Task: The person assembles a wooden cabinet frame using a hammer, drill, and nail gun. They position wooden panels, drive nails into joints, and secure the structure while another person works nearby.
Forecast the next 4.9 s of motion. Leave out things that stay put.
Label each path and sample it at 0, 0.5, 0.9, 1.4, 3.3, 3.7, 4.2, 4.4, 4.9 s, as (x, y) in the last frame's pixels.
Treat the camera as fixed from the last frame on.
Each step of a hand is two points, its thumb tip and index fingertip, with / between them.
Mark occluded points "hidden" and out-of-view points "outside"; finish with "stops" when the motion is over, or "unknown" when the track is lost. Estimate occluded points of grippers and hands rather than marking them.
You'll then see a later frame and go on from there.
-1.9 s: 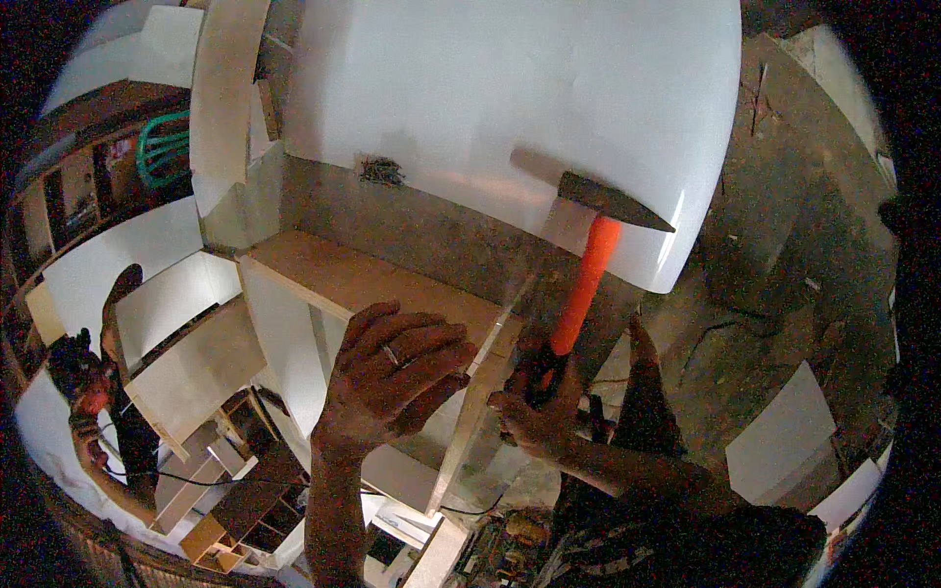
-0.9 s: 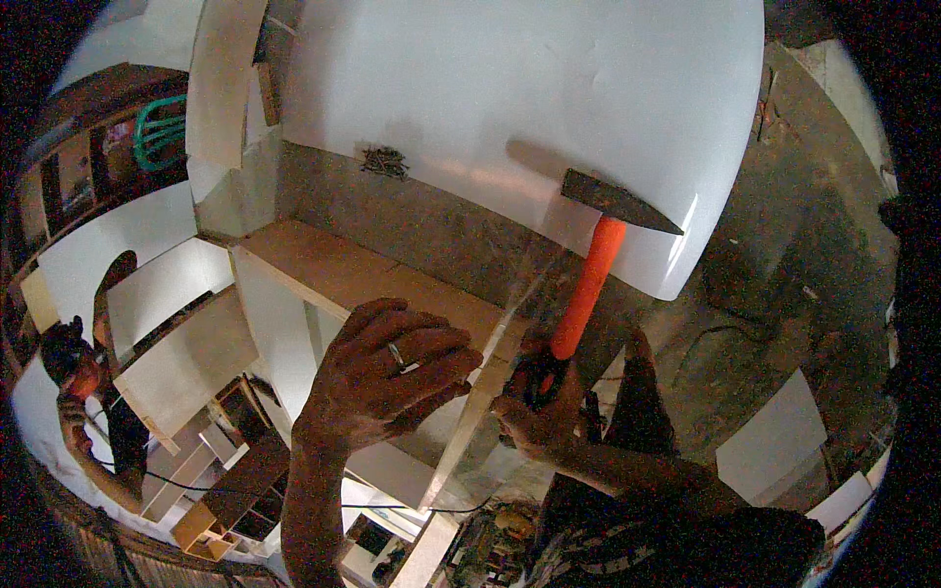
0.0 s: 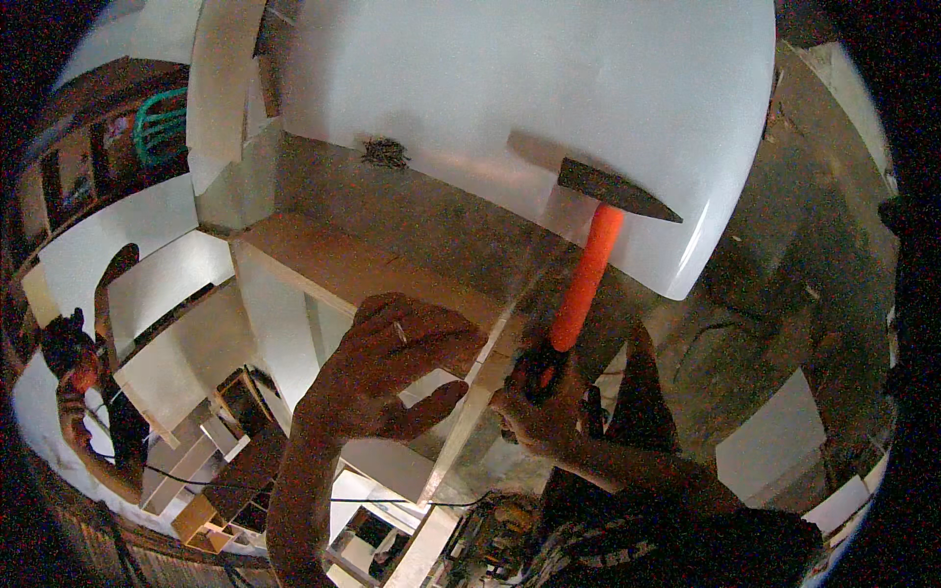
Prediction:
orange-handled hammer: (585, 279) (577, 268) (585, 274) (581, 363) (552, 208) stops
shallow wooden drawer frame with white lining: (350, 360) (347, 357) (350, 362) (373, 377) (395, 338) (382, 333) (387, 320) (385, 325) (403, 328)
left hand: (452, 380)/(473, 350) (455, 380)/(472, 347) (481, 381)/(478, 329) (515, 341)/(498, 281) (436, 464)/(441, 444) (424, 460)/(414, 439) (419, 441)/(420, 421) (421, 454)/(434, 435) (449, 482)/(469, 485)
right hand: (476, 395)/(518, 339) (485, 388)/(520, 333) (515, 368)/(529, 342) (563, 419)/(556, 408) (525, 156)/(520, 122) (509, 175)/(509, 139) (516, 220)/(522, 182) (526, 229)/(538, 191) (570, 305)/(595, 276)

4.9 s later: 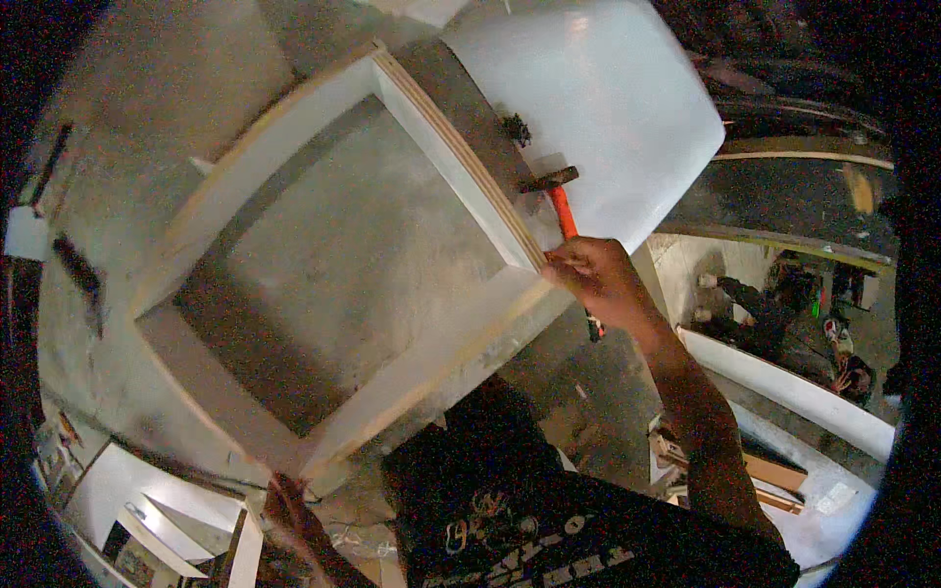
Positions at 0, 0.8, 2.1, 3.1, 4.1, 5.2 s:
shallow wooden drawer frame with white lining: (338, 265) (340, 302) (248, 319) stops
left hand: (278, 476)/(296, 484) (277, 514)/(279, 506) (220, 478)/(205, 469) (196, 435)/(195, 437) (208, 418)/(191, 415) (207, 441)/(196, 439)
right hand: (544, 269)/(546, 265) (580, 274)/(579, 259) (548, 304)/(559, 279) (491, 411)/(490, 397) (463, 422)/(463, 408) (462, 409)/(462, 399)

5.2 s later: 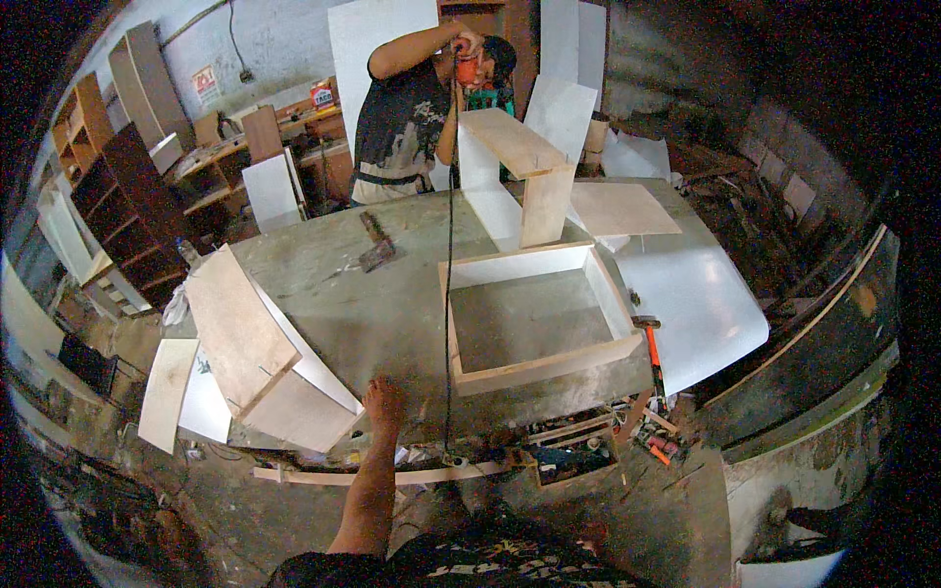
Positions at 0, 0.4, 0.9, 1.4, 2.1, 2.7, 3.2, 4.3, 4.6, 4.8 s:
left hand: (391, 387)/(382, 380) (394, 388)/(386, 379) (397, 389)/(389, 380) (396, 393)/(389, 387) (406, 402)/(394, 394) stops
right hand: (574, 496)/(573, 496) (573, 499)/(573, 499) (550, 503)/(549, 501) (540, 161)/(558, 150) (544, 179)/(563, 178) (546, 179)/(563, 171) (547, 177)/(565, 172) stops

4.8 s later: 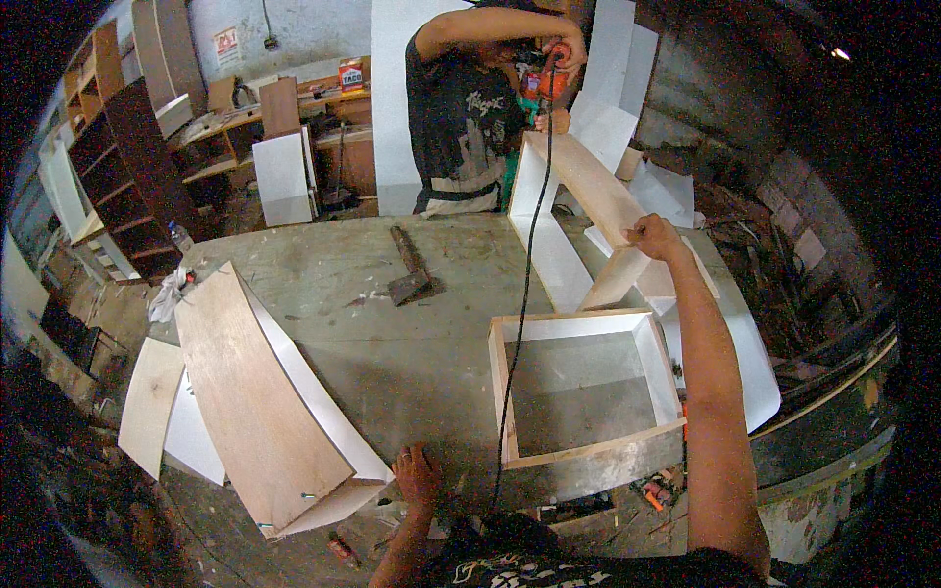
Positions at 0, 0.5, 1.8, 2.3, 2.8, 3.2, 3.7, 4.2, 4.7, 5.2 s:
left hand: (431, 456)/(420, 443) (433, 457)/(421, 445) (434, 431)/(422, 424) (436, 427)/(426, 417) (439, 437)/(427, 415) outside outside (338, 582)/(333, 580) (375, 560)/(371, 554) (354, 535)/(355, 532)
right hand: (625, 233)/(640, 235) (626, 234)/(642, 239) (646, 237)/(657, 238) (655, 227)/(669, 232) (647, 221)/(654, 212) (614, 354)/(615, 336) (430, 449)/(434, 442) (424, 453)/(429, 444) (422, 455)/(425, 448) (408, 463)/(413, 456)

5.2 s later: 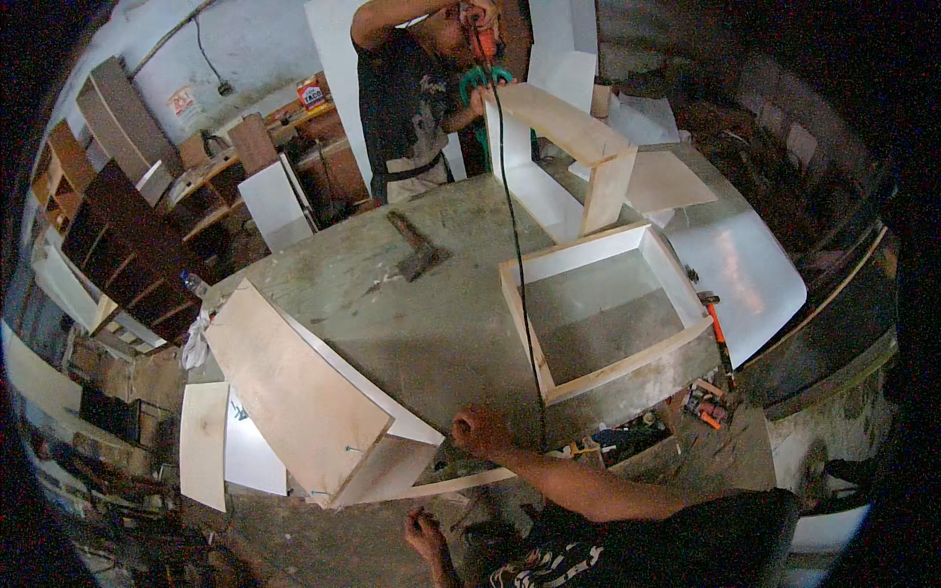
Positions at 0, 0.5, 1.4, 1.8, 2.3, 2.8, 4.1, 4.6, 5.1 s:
left hand: (420, 514)/(421, 511) (405, 493)/(370, 476) (347, 475)/(323, 465) (353, 473)/(327, 466) stops
right hand: (456, 426)/(460, 419) (467, 422)/(467, 408) (407, 462)/(393, 452) stops

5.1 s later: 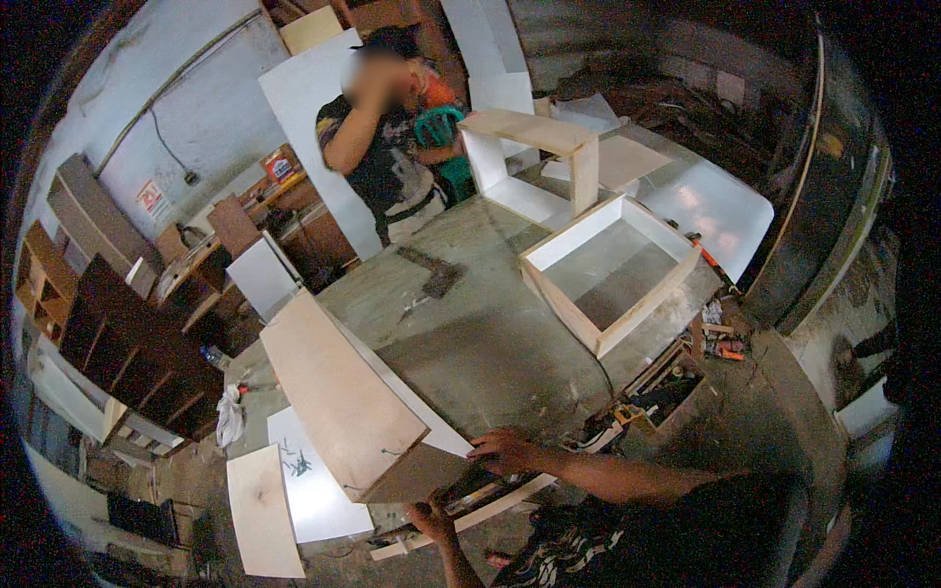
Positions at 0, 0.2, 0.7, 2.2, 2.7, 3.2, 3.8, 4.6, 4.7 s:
left hand: (429, 496)/(412, 498) (431, 495)/(411, 494) (434, 497)/(409, 499) (502, 338)/(487, 341) (513, 340)/(498, 338) (524, 355)/(508, 352) (523, 353)/(511, 356) (515, 355)/(503, 352) (512, 357)/(500, 354)
right hand: (486, 467)/(471, 457) (485, 466)/(470, 456) (487, 467)/(473, 457) (510, 135)/(498, 128) (474, 123)/(467, 117) (479, 116)/(468, 112) (478, 129)/(467, 118) (474, 128)/(463, 112) (474, 138)/(459, 124)

